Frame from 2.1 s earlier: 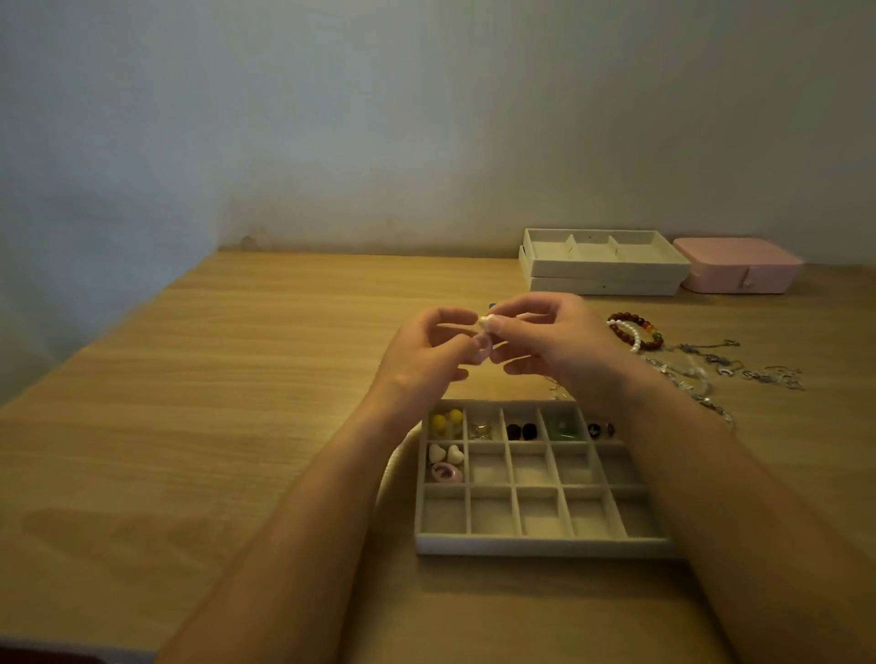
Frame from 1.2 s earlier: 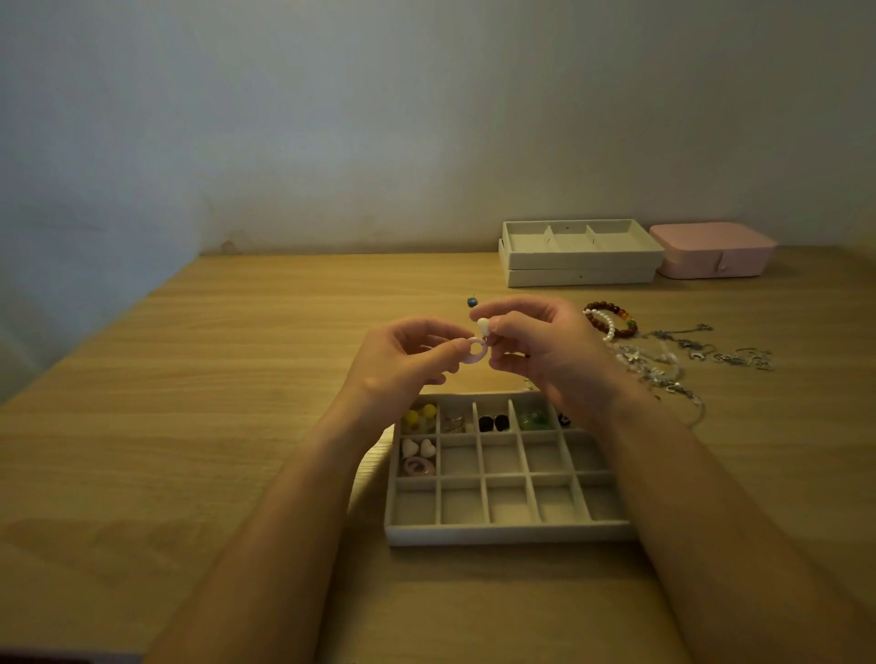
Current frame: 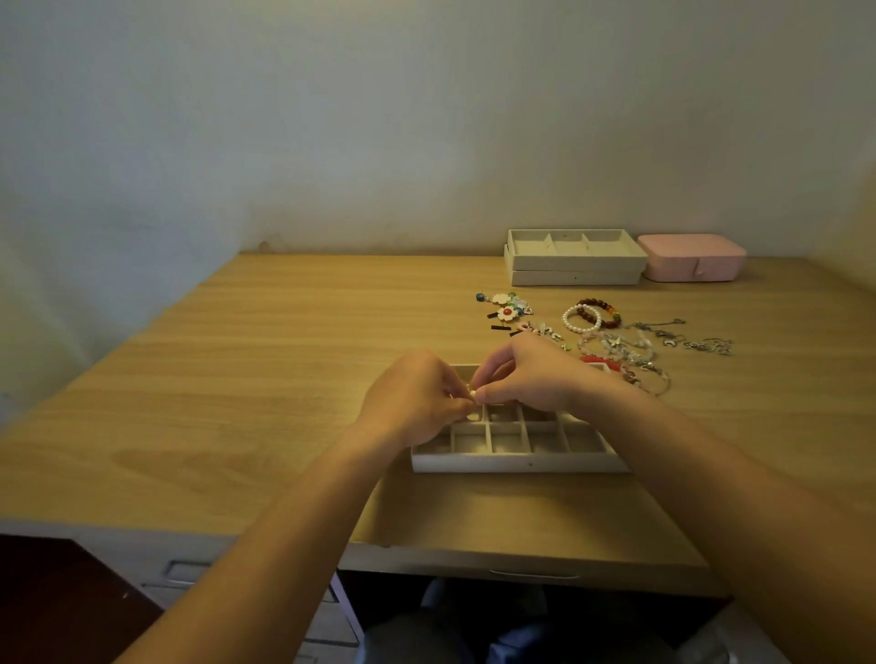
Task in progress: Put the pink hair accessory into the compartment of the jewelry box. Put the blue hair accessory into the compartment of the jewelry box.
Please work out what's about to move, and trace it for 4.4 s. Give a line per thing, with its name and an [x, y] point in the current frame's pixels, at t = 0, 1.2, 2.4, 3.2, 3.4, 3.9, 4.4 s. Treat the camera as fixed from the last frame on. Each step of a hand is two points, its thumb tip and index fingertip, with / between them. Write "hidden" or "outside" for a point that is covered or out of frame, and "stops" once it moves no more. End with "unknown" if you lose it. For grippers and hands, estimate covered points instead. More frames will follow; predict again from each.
pink ring accessory with white heart: hidden hidden hidden [521, 321] [521, 317] [505, 296] [480, 321]
left hand: [476, 405]/[472, 401] [453, 402]/[476, 414] [441, 369]/[468, 380] [489, 297]/[506, 302] [487, 300]/[503, 304] [504, 282]/[498, 284] [479, 307]/[479, 306]
right hand: [471, 397]/[469, 393] [468, 403]/[468, 397] [497, 347]/[489, 350] [517, 319]/[516, 320] [526, 306]/[525, 312] [502, 287]/[499, 291] [475, 336]/[467, 326]

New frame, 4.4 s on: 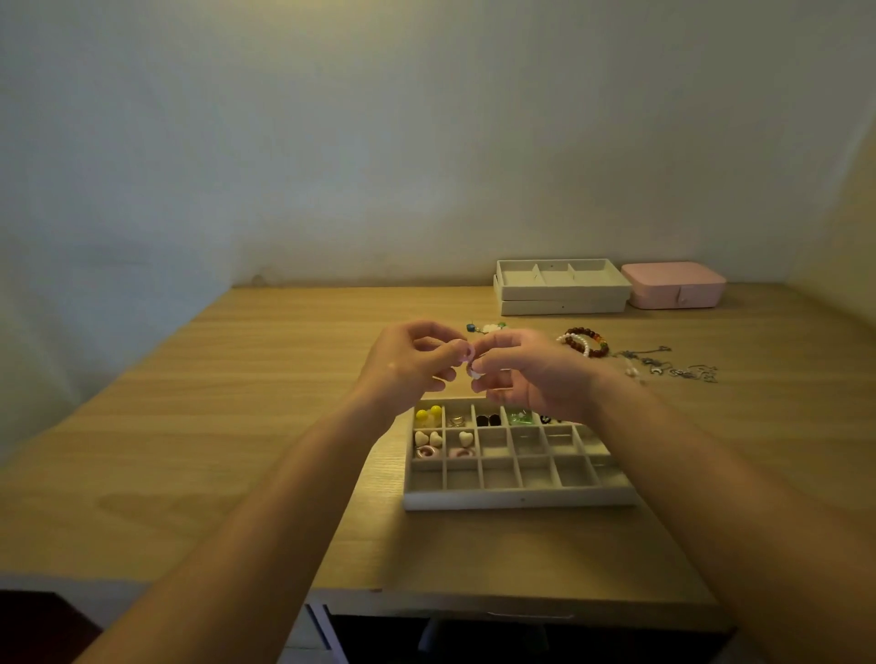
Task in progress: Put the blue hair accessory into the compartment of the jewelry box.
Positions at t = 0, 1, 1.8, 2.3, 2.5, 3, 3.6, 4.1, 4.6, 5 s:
pink ring accessory with white heart: [469, 356] [470, 392] [461, 389] [459, 419] [460, 429] [458, 441] stops
left hand: [468, 343]/[468, 342] [472, 372]/[463, 366] [456, 374]/[456, 365] [456, 415]/[449, 406] [461, 427]/[454, 419] [456, 435]/[456, 429] [456, 429]/[453, 422] [452, 423]/[456, 421] [461, 431]/[452, 422] [451, 432]/[465, 442]
right hand: [465, 371]/[457, 360] [467, 379]/[462, 344] [453, 396]/[455, 384] [467, 427]/[469, 416] [466, 433]/[466, 429] [459, 440]/[454, 439] [460, 437]/[461, 438] [479, 421]/[462, 430] stops

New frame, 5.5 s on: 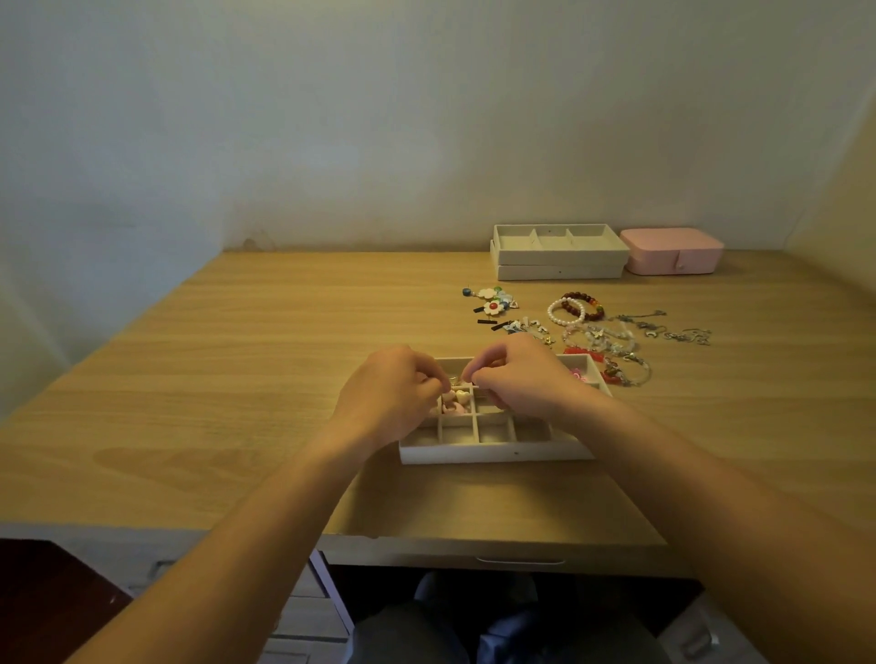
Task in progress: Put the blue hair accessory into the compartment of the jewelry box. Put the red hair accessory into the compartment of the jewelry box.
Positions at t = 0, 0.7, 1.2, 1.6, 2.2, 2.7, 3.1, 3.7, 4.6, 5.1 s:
white flower accessory with red center and blue bead: [493, 307] [493, 307] [490, 304] [489, 281] [509, 275] [501, 328] [502, 360] [494, 395] [491, 405] [489, 405]
left hand: [435, 377]/[452, 390] [455, 295]/[468, 290] [478, 272]/[485, 269] [476, 283]/[481, 273] [506, 302]/[510, 296] [482, 305]/[477, 303] [491, 347]/[474, 336] [489, 377]/[482, 363] [491, 395]/[486, 381] [491, 389]/[483, 377]
right hand: [478, 374]/[462, 383] [523, 296]/[509, 290] [488, 309]/[483, 296] [481, 286]/[487, 294] [497, 282]/[499, 284] [491, 324]/[492, 340] [497, 354]/[500, 359] [498, 382]/[498, 392] [501, 385]/[486, 397] [507, 375]/[492, 384]

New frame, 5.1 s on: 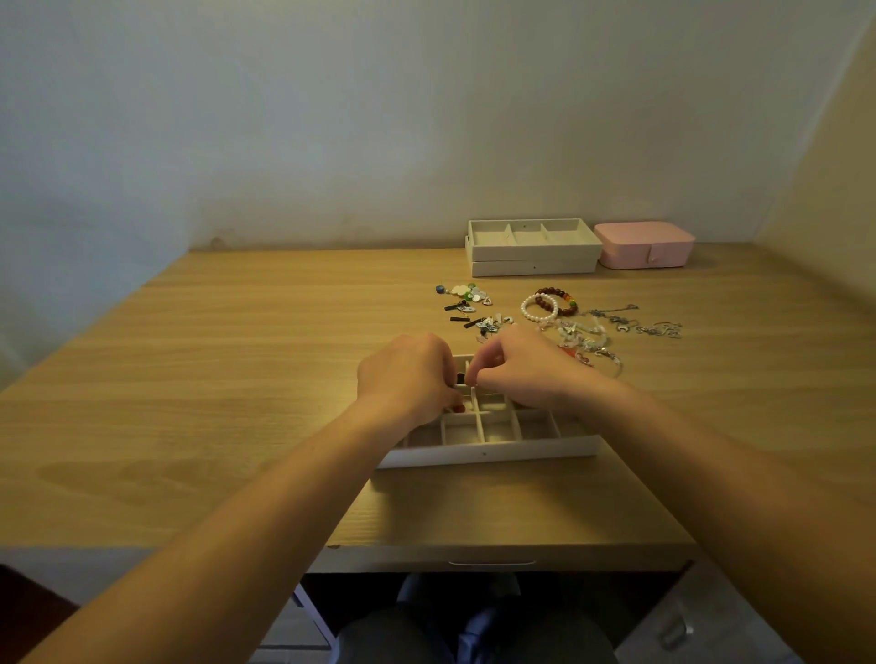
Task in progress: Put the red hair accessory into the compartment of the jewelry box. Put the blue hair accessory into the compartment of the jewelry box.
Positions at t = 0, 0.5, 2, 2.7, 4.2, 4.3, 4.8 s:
white flower accessory with red center and blue bead: [460, 290] [460, 290] [452, 287] [458, 269] [459, 371] [461, 375] [453, 356]
left hand: [461, 390]/[452, 377] [431, 375]/[446, 380] [438, 294]/[448, 288] [438, 255]/[443, 260] [457, 372]/[453, 360] [460, 378]/[454, 366] [440, 363]/[462, 355]
right hand: [476, 375]/[461, 384] [471, 379]/[446, 387] [452, 293]/[451, 289] [458, 256]/[449, 263] [463, 366]/[469, 348] [463, 370]/[471, 350] [460, 342]/[469, 329]

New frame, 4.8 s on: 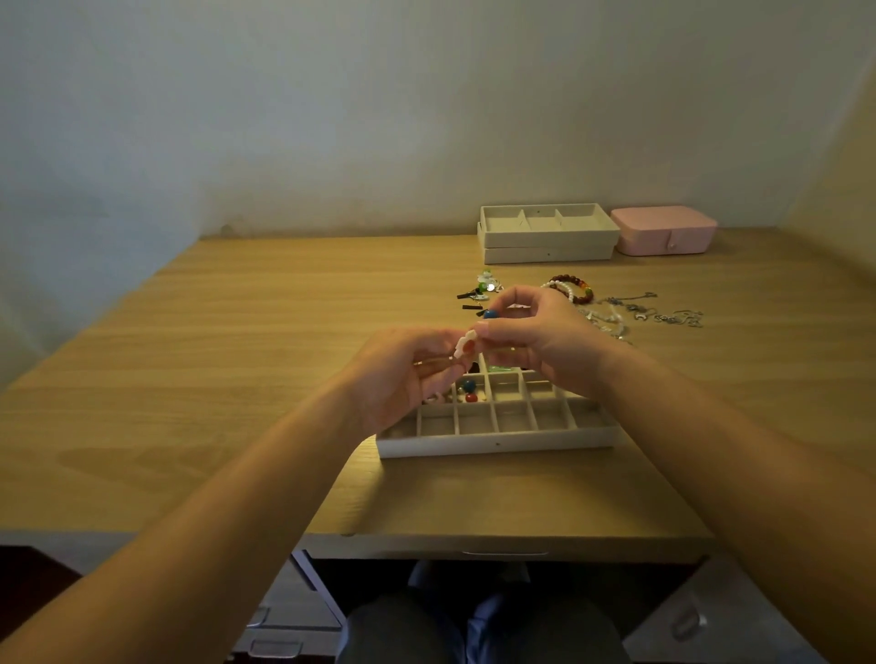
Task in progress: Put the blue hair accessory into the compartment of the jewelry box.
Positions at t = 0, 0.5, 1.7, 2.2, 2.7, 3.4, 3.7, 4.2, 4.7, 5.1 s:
white flower accessory with red center and blue bead: [468, 345] [479, 363] [491, 379] [488, 379] [473, 387] [473, 390] [472, 390] [474, 394] [465, 396] [465, 396]
left hand: [454, 352]/[476, 344] [465, 349]/[471, 348] [475, 387]/[465, 382] [473, 375]/[465, 371] [464, 371]/[457, 365] [467, 380]/[465, 375] [468, 384]/[466, 377] [470, 379]/[469, 374] [464, 373]/[466, 373] [460, 369]/[464, 369]
right hand: [475, 331]/[484, 317] [482, 358]/[488, 338] [495, 371]/[496, 349] [490, 372]/[493, 351] [472, 382]/[473, 364] [465, 392]/[475, 376] [465, 394]/[468, 384] [465, 364]/[464, 370] [475, 357]/[475, 362] [476, 362]/[475, 368]

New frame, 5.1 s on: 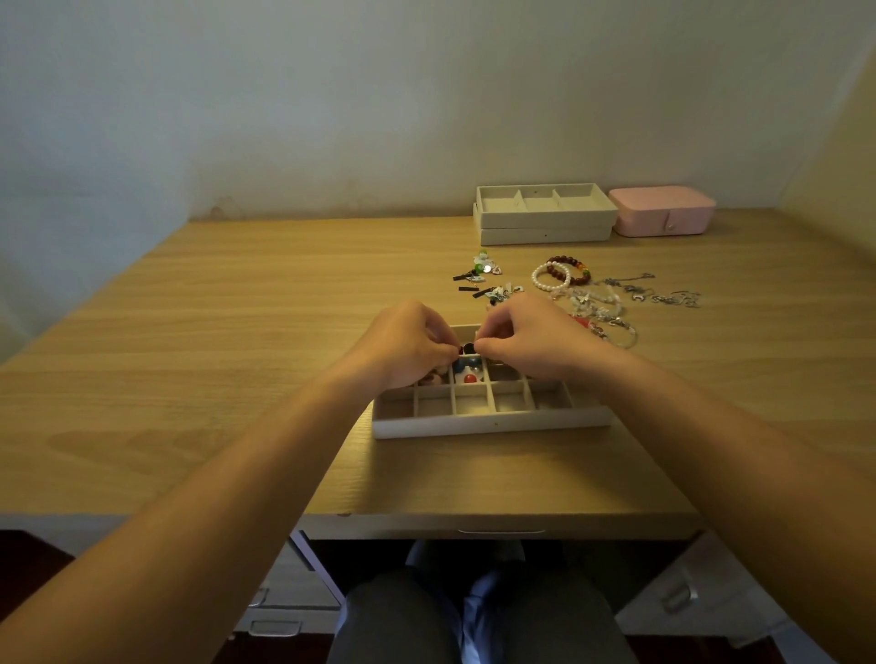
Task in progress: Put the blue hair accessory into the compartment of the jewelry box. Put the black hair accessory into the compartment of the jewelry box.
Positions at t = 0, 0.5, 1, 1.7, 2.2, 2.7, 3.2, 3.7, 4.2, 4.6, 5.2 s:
black ribbon accessory with crystal: [486, 292] [486, 292] [486, 292] [486, 292] [490, 292] [490, 274] [480, 243] [468, 259] [472, 263] [473, 272] [486, 276]
left hand: [456, 349]/[460, 349] [458, 341]/[455, 344] [444, 327]/[445, 327] [457, 272]/[465, 271] [458, 262]/[463, 265] [454, 257]/[460, 260] [480, 262]/[472, 242] [461, 248]/[465, 241] [447, 242]/[447, 247] [442, 244]/[444, 234] [449, 246]/[456, 242]
right hand: [473, 342]/[471, 349] [472, 350]/[471, 351] [495, 349]/[496, 352] [493, 276]/[486, 276] [486, 290]/[491, 293] [484, 266]/[476, 269] [486, 231]/[480, 227] [483, 269]/[464, 251] [468, 253]/[462, 254] [464, 267]/[461, 267] [505, 294]/[497, 296]

